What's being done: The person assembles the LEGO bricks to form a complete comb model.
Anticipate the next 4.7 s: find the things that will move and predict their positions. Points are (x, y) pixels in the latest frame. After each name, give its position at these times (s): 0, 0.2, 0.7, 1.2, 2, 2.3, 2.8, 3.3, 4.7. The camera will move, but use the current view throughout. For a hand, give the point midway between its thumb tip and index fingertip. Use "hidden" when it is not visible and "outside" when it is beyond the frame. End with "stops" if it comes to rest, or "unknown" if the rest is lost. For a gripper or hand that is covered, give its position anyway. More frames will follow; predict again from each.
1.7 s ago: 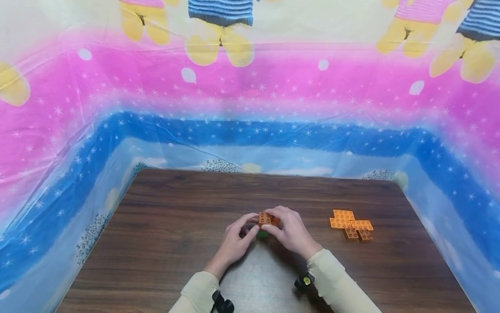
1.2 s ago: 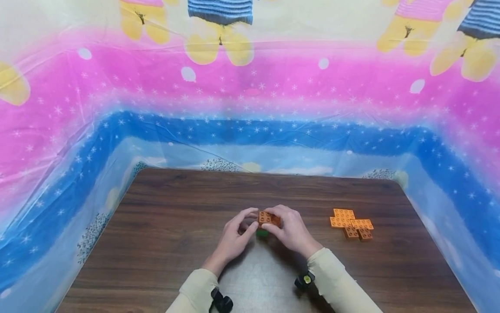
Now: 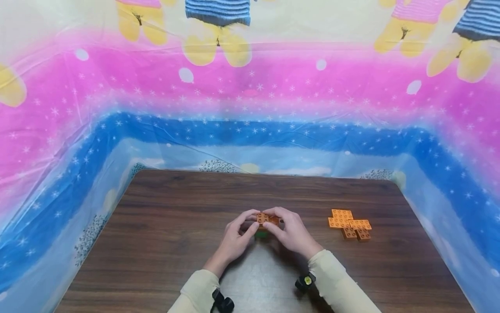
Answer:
right hand: (257, 216) (257, 216) (257, 216) (258, 215) (300, 220) (314, 223) (324, 222) stops

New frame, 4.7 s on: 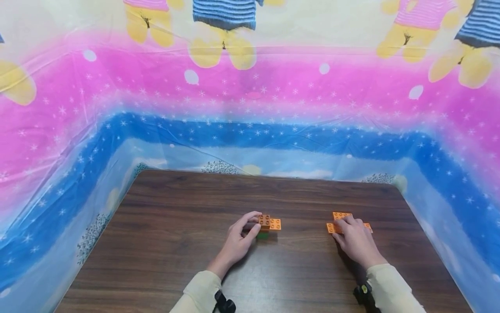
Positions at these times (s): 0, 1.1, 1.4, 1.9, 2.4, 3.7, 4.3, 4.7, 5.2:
long orange brick: (337, 228) (337, 226) (334, 227) (328, 224) (321, 223) (295, 219) (287, 218) (281, 218) (280, 218)
right hand: (325, 226) (325, 224) (322, 223) (316, 221) (308, 220) (284, 215) (276, 215) (271, 215) (270, 215)

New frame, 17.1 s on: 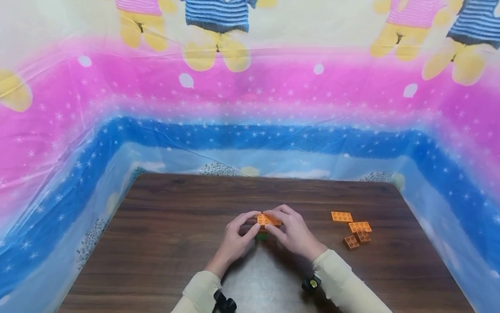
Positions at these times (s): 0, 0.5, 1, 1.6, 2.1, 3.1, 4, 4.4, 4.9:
small brown square brick: (351, 242) (351, 242) hidden hidden (349, 242) (339, 237) (314, 222) (301, 215) (284, 210)
right hand: (259, 217) (279, 214) (309, 223) (332, 235) (334, 240) (327, 232) (304, 218) (291, 213) (276, 209)

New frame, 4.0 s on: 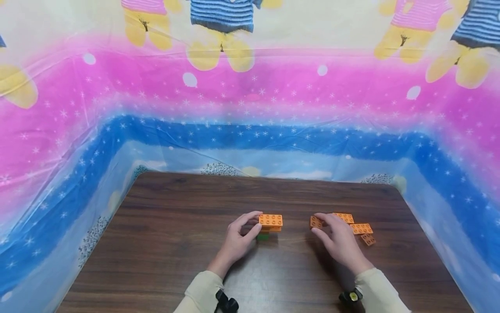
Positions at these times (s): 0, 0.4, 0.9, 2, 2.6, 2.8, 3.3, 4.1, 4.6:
small brown square brick: (316, 223) (303, 216) (286, 211) (268, 214) stops
right hand: (306, 219) (293, 213) (277, 210) (261, 213) stops

